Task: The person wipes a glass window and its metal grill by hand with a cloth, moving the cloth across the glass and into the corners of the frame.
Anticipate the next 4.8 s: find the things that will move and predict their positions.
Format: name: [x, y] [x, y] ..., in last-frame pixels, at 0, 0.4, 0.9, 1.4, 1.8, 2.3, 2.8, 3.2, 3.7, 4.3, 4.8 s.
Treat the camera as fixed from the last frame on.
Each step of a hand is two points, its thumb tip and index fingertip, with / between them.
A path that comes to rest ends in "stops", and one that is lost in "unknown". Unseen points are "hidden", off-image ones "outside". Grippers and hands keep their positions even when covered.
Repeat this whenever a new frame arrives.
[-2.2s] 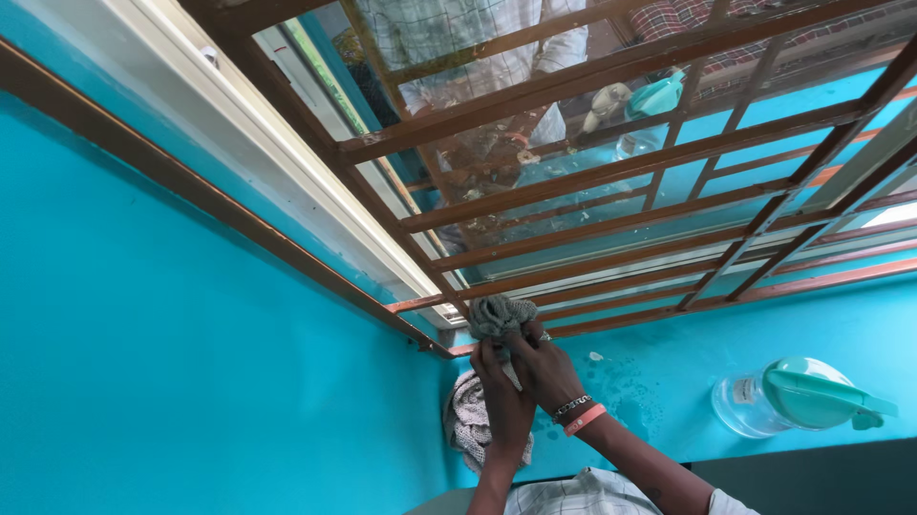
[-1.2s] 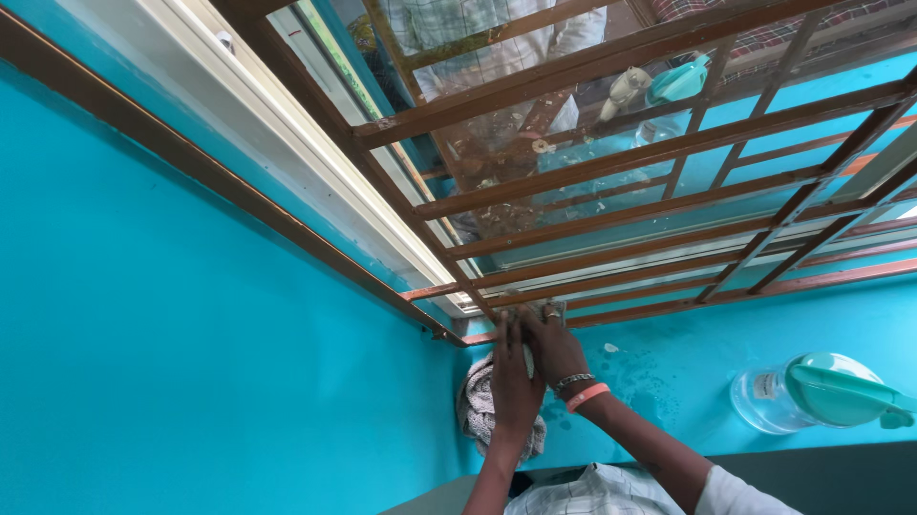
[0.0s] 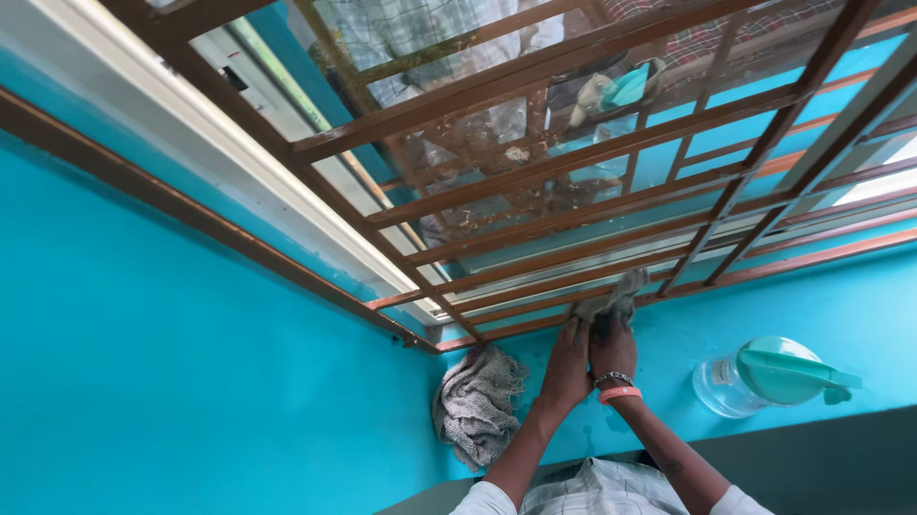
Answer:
grey-green mesh cloth: [610, 303] [502, 318] [603, 301] [627, 289] [671, 275] [667, 228] [445, 286] [440, 252] [687, 182] [562, 228] [440, 251]
left hand: [594, 367]/[586, 316] [515, 361]/[484, 327] [602, 338]/[589, 296] [616, 330]/[608, 287] [643, 301]/[640, 268] [643, 280]/[633, 229] [451, 337]/[430, 302] [439, 313]/[414, 273] [687, 232]/[661, 172] [574, 278]/[530, 228] [462, 287]/[423, 254]
right hand: [592, 324]/[599, 315] [494, 334]/[497, 329] [604, 314]/[613, 291] [634, 302]/[634, 276] [695, 284]/[705, 261] [669, 244]/[682, 199] [463, 300]/[452, 262] [462, 289]/[440, 251] [702, 210]/[721, 155] [584, 264]/[586, 212] [478, 293]/[453, 243]

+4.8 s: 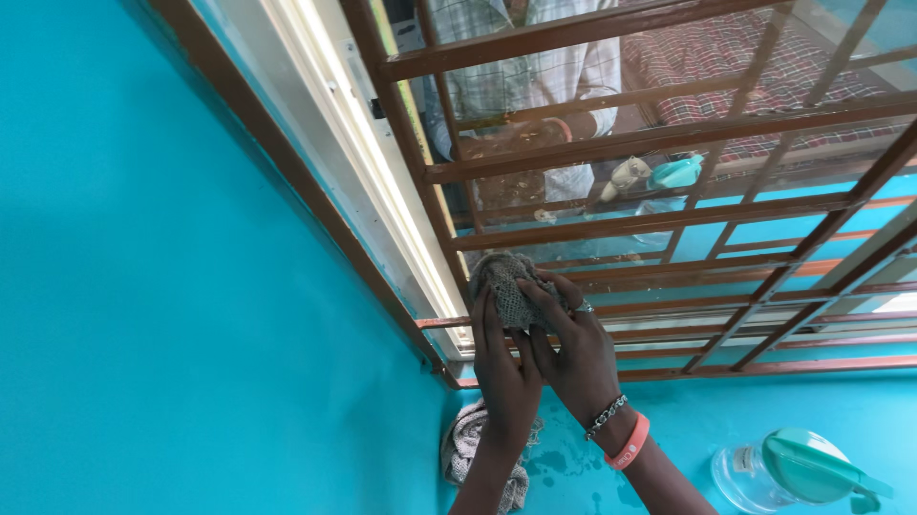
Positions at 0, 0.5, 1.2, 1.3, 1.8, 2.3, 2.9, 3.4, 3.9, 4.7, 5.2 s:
grey-green mesh cloth: [507, 289] [767, 267] [547, 290] [510, 294] [635, 281] [752, 280] [475, 261] [642, 233] [796, 213] [415, 258] [462, 307]
left hand: [521, 325]/[491, 289] [729, 322]/[745, 265] [541, 341]/[521, 299] [514, 345]/[483, 308] [629, 331]/[628, 279] [730, 336]/[747, 283] [477, 301]/[458, 254] [638, 287]/[637, 222] [775, 269]/[810, 197] [439, 292]/[404, 251] [449, 322]/[447, 296]
right hand: [534, 333]/[522, 283] [771, 308]/[801, 249] [559, 326]/[565, 278] [528, 335]/[525, 282] [663, 324]/[664, 265] [756, 327]/[787, 271] [491, 296]/[486, 236] [661, 268]/[677, 215] [798, 257]/[847, 199] [447, 309]/[436, 265] [477, 350]/[467, 315]

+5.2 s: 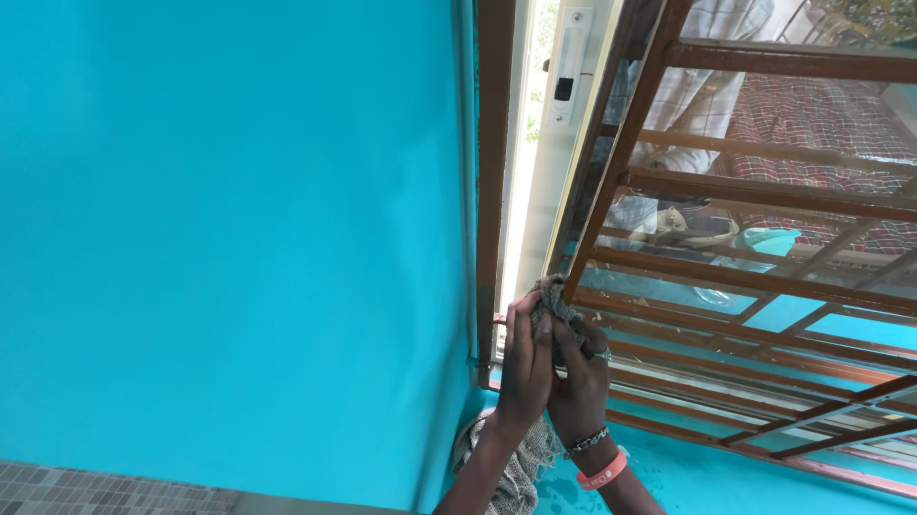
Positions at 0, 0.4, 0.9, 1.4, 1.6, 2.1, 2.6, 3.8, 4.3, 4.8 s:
grey-green mesh cloth: [553, 309] [616, 192] [772, 203] [734, 210] [675, 184] outside outside outside [830, 396] [858, 398]
left hand: [544, 321]/[543, 293] [621, 260]/[614, 201] [849, 280]/[853, 197] [748, 272]/[791, 203] [693, 238]/[712, 171] outside outside outside [856, 440]/[888, 414] [853, 439]/[889, 415]
right hand: [546, 355]/[554, 318] [616, 252]/[646, 207] [839, 255]/[872, 222] [742, 273]/[809, 210] [690, 239]/[734, 175] outside outside outside [820, 418]/[831, 401] [830, 424]/[871, 393]

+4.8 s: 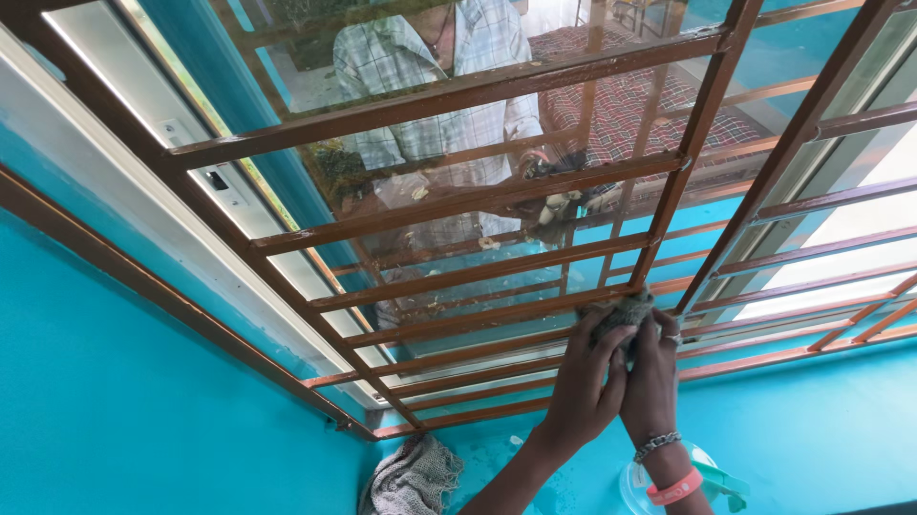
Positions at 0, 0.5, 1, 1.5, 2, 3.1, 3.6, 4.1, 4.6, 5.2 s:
grey-green mesh cloth: [622, 316] [590, 337] [607, 348] [607, 359] [608, 363] [579, 386] [583, 402] [479, 413] [191, 355] [217, 324]
left hand: [620, 357]/[630, 326] [572, 383]/[594, 357] [595, 369]/[605, 344] [610, 379]/[596, 355] [609, 390]/[600, 368] [586, 405]/[584, 384] [589, 408]/[578, 384] [481, 436]/[480, 403] [204, 387]/[139, 339] [202, 338]/[186, 313]
right hand: [622, 344]/[639, 304] [579, 366]/[605, 335] [587, 361]/[625, 338] [589, 377]/[615, 360] [596, 382]/[607, 370] [574, 397]/[582, 383] [581, 405]/[595, 381] [493, 427]/[491, 397] [224, 388]/[173, 350] [252, 335]/[202, 311]

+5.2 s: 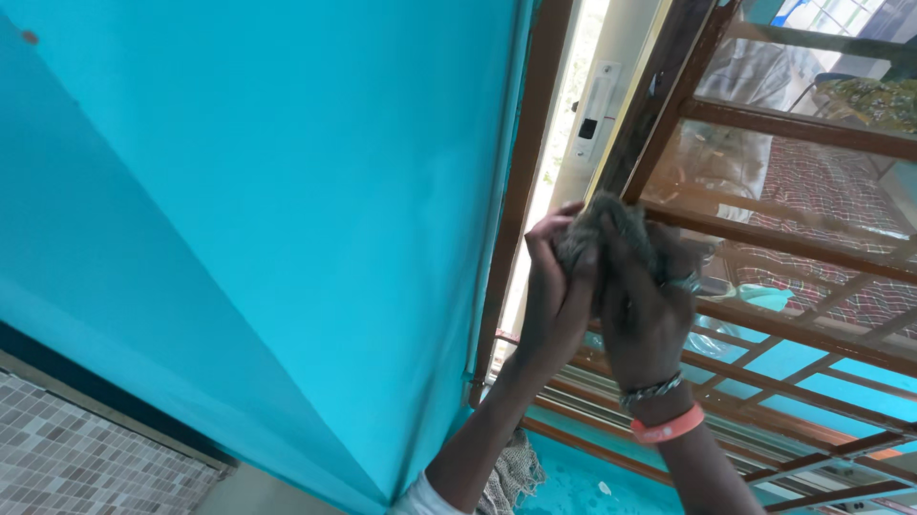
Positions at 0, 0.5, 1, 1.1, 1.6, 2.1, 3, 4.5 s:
grey-green mesh cloth: [605, 242] [566, 267] [549, 352] [529, 353] [490, 344] [511, 333] [504, 290] [486, 389]
left hand: [591, 247]/[577, 217] [552, 278]/[549, 258] [540, 371]/[534, 337] [530, 379]/[523, 350] [483, 359]/[475, 342] [502, 354]/[483, 326] [513, 346]/[493, 310] [486, 400]/[477, 387]
right hand: [610, 266]/[611, 225] [573, 294]/[570, 261] [555, 371]/[559, 340] [538, 382]/[542, 344] [494, 361]/[496, 316] [520, 353]/[520, 317] [519, 307]/[517, 274] [491, 394]/[488, 375]

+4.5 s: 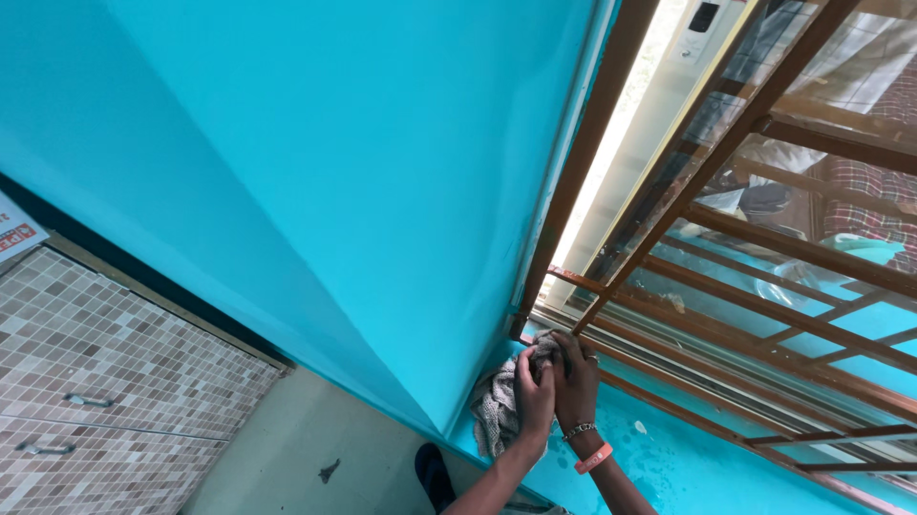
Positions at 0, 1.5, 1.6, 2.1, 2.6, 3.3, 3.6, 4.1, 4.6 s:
grey-green mesh cloth: [547, 352] [513, 337] [515, 336] [530, 358] [520, 352] [561, 312] [540, 293] [589, 350] [600, 356]
left hand: [546, 363]/[537, 347] [520, 353]/[511, 335] [519, 351]/[513, 334] [527, 362]/[514, 342] [522, 352]/[518, 339] [540, 331]/[543, 303] [523, 324]/[538, 309] [581, 374]/[579, 351] [590, 377]/[570, 344]
right hand: [554, 358]/[553, 338] [521, 339]/[526, 318] [521, 340]/[525, 318] [535, 362]/[539, 347] [518, 350]/[520, 338] [552, 337]/[577, 301] [526, 320]/[543, 272] [572, 383]/[604, 340] [596, 380]/[618, 342]

